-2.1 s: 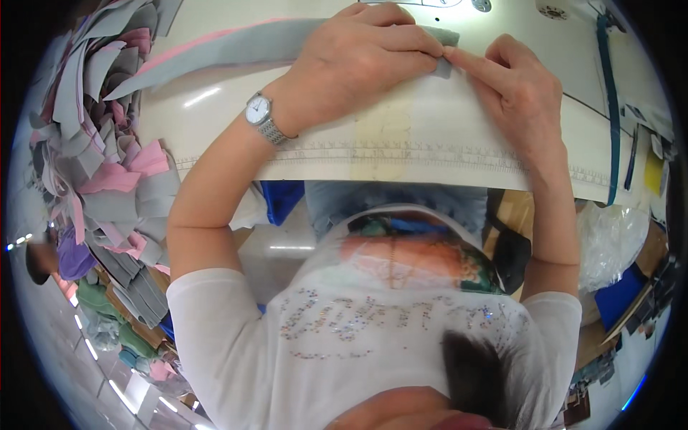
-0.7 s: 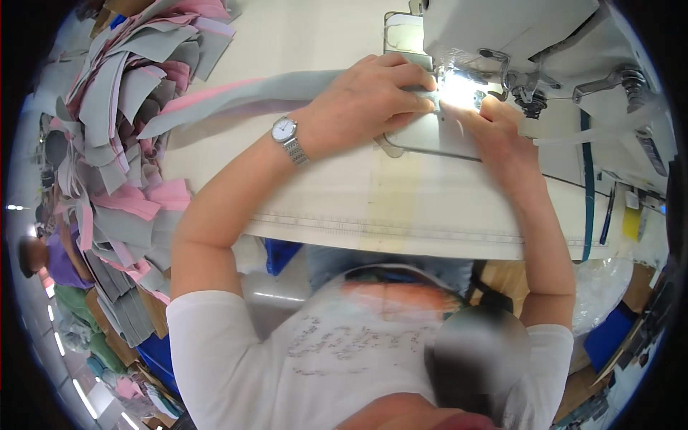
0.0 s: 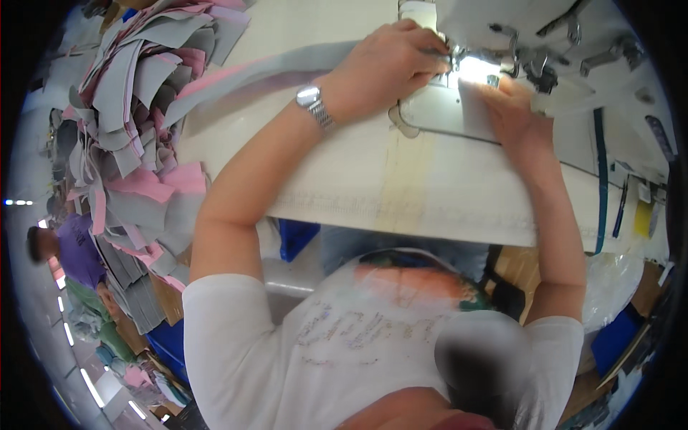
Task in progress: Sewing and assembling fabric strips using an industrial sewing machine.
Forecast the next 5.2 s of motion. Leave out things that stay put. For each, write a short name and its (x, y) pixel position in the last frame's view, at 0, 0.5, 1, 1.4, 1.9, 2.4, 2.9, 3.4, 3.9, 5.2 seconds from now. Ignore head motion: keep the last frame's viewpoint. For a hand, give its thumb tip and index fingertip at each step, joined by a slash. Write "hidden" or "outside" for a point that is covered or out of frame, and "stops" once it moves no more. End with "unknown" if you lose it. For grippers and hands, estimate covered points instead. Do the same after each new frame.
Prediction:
grey and pink zippered fabric strip: (299, 61) (270, 67) (280, 72) (302, 82) (404, 202) (400, 195) (421, 195) (428, 187) (429, 194) (415, 214)
left hand: (434, 77)/(450, 62) (416, 57)/(424, 48) (316, 46)/(333, 33) (315, 63)/(343, 47) (416, 109)/(436, 91) (406, 111)/(434, 111) (429, 121)/(442, 107) (441, 131)/(451, 104) (439, 117)/(449, 98) (390, 267)/(381, 248)
right hand: (487, 95)/(464, 80) (479, 101)/(463, 83) (374, 72)/(364, 58) (351, 84)/(348, 81) (439, 168)/(435, 163) (440, 171)/(437, 163) (453, 172)/(452, 166) (455, 178)/(458, 173) (456, 169)/(456, 161) (426, 242)/(409, 235)

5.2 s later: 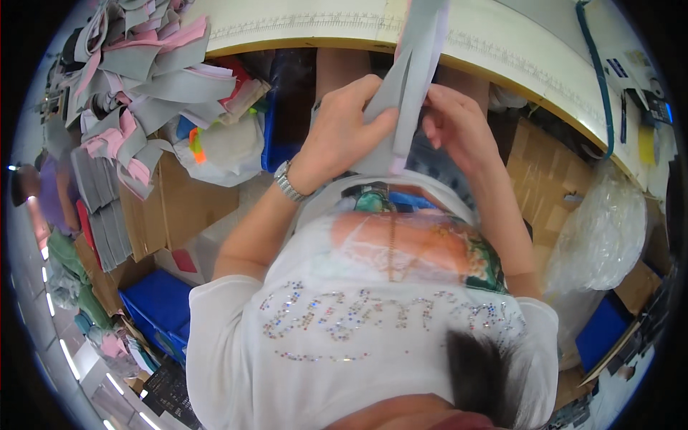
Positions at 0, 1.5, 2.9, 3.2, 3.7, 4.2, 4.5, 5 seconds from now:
grey and pink zippered fabric strip: (419, 54) (425, 72) (424, 46) (425, 45) (428, 40) (446, 41) (439, 41) (432, 44)
left hand: (393, 113)/(382, 96) (414, 118)/(417, 96) (446, 45)/(457, 1) (429, 44)/(441, 3) (428, 17)/outside (446, 3)/outside outside (375, 93)/(383, 79)
right hand: (433, 88)/(413, 92) (411, 141)/(423, 93) (436, 179)/(429, 171) (426, 185)/(421, 179) (426, 187)/(425, 178) (438, 185)/(440, 178) (436, 184)/(436, 176) (423, 178)/(423, 171)

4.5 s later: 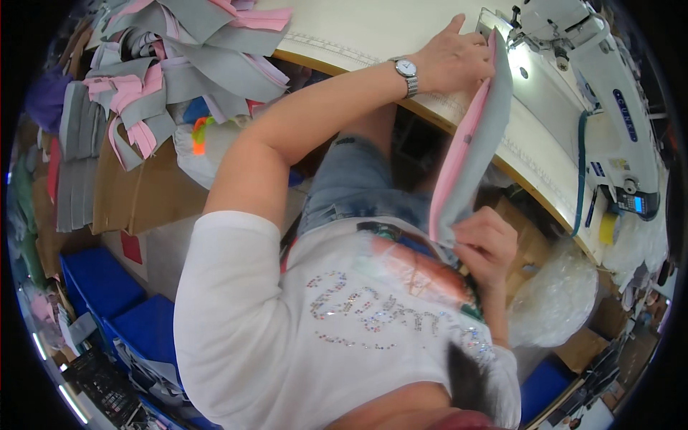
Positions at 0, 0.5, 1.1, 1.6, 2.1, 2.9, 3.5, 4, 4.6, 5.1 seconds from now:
grey and pink zippered fabric strip: (479, 129) (472, 128) (466, 130) (461, 129) (461, 125) (466, 130) (465, 133) (466, 122) stops
left hand: (479, 71)/(482, 74) (407, 150)/(416, 141) (440, 133)/(441, 128) (463, 98)/(481, 102) (474, 110)/(474, 105) (453, 122)/(462, 119) (458, 138)/(467, 122) (461, 136)/(483, 96) (475, 101)/(492, 74) (471, 107)/(487, 79)
right hand: (449, 241)/(455, 235) (431, 234)/(435, 228) (426, 229)/(427, 225) (411, 226)/(422, 227) (411, 233)/(416, 232) (412, 239)/(417, 238) (412, 244)/(420, 246) (410, 244)/(417, 245) (412, 240)/(414, 242) (408, 240)/(409, 237)

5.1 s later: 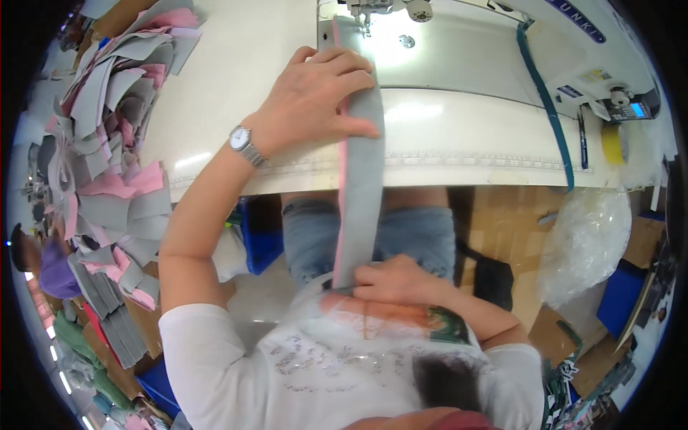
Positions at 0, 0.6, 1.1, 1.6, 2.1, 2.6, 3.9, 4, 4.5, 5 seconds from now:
grey and pink zippered fabric strip: (363, 150) (358, 139) (351, 155) (355, 160) (356, 106) (357, 87) (363, 60) (385, 50) (398, 29) (399, 19)
left hand: (365, 129)/(365, 82) (358, 119)/(360, 75) (340, 132)/(358, 113) (350, 181)/(355, 150) (354, 181)/(352, 138) (358, 111)/(359, 73) (407, 215)/(413, 172) (457, 175)/(458, 125) (442, 112)/(443, 80) (415, 72)/(396, 67)
right hand: (368, 295)/(367, 293) (364, 286)/(365, 284) (357, 282)/(364, 281) (360, 295)/(372, 291) (364, 276)/(376, 271) (377, 224)/(380, 217) (437, 176)/(445, 160) (484, 142)/(477, 114) (531, 46)/(513, 40) (548, 8)/outside

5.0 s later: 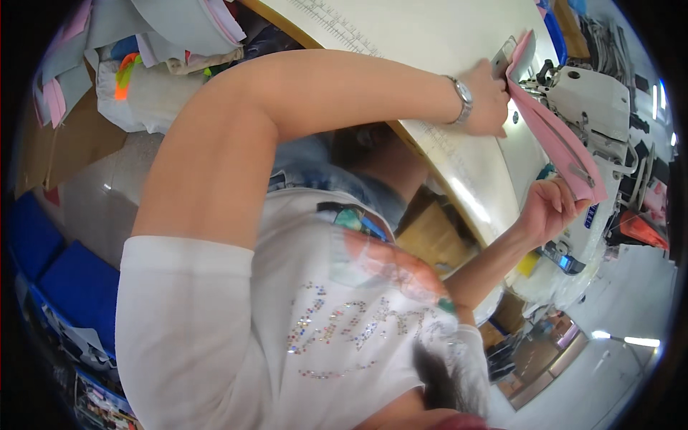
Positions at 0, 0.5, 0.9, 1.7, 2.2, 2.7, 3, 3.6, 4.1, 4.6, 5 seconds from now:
grey and pink zippered fabric strip: (534, 113) (537, 119) (530, 108) (487, 102) (493, 93) (493, 97) (491, 92) (505, 81) (503, 72) (500, 89) (495, 88)
left hand: (501, 134)/(489, 114) (528, 166)/(533, 157) (532, 177)/(532, 167) (469, 125)/(483, 121) (462, 115)/(468, 106) (454, 125)/(468, 116) (446, 133)/(466, 120) (458, 118)/(482, 106) (468, 107)/(480, 100) (453, 110)/(466, 112) (452, 109)/(463, 109)
right hand: (590, 203)/(587, 187) (569, 208)/(570, 191) (545, 202)/(548, 193) (411, 188)/(416, 186) (412, 196)/(420, 198) (415, 198)/(425, 202) (414, 202)/(422, 202) (443, 182)/(451, 184) (463, 137)/(464, 132) (478, 147)/(481, 133) (469, 148)/(473, 130)

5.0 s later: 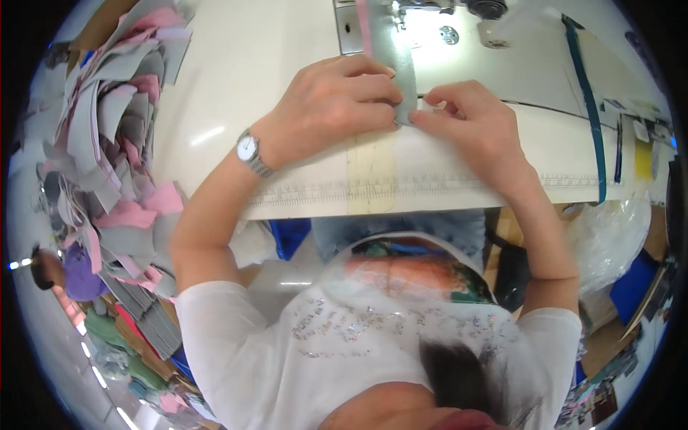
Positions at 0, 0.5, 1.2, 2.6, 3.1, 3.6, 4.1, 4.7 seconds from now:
grey and pink zippered fabric strip: (388, 43) (386, 35) outside (254, 55) (241, 36) (239, 87) (323, 126) (395, 142)
left hand: (379, 120)/(381, 114) (380, 118)/(395, 108) (379, 49)/(387, 45) (374, 65)/(385, 54) (356, 29)/(369, 17) (322, 81)/(341, 58) (360, 114)/(378, 98) (398, 193)/(415, 137)
right hand: (444, 126)/(420, 112) (436, 138)/(428, 118) (432, 61)/(423, 46) (448, 82)/(413, 64) (453, 59)/(437, 50) (460, 47)/(438, 29) (420, 136)/(408, 120) (487, 224)/(477, 224)

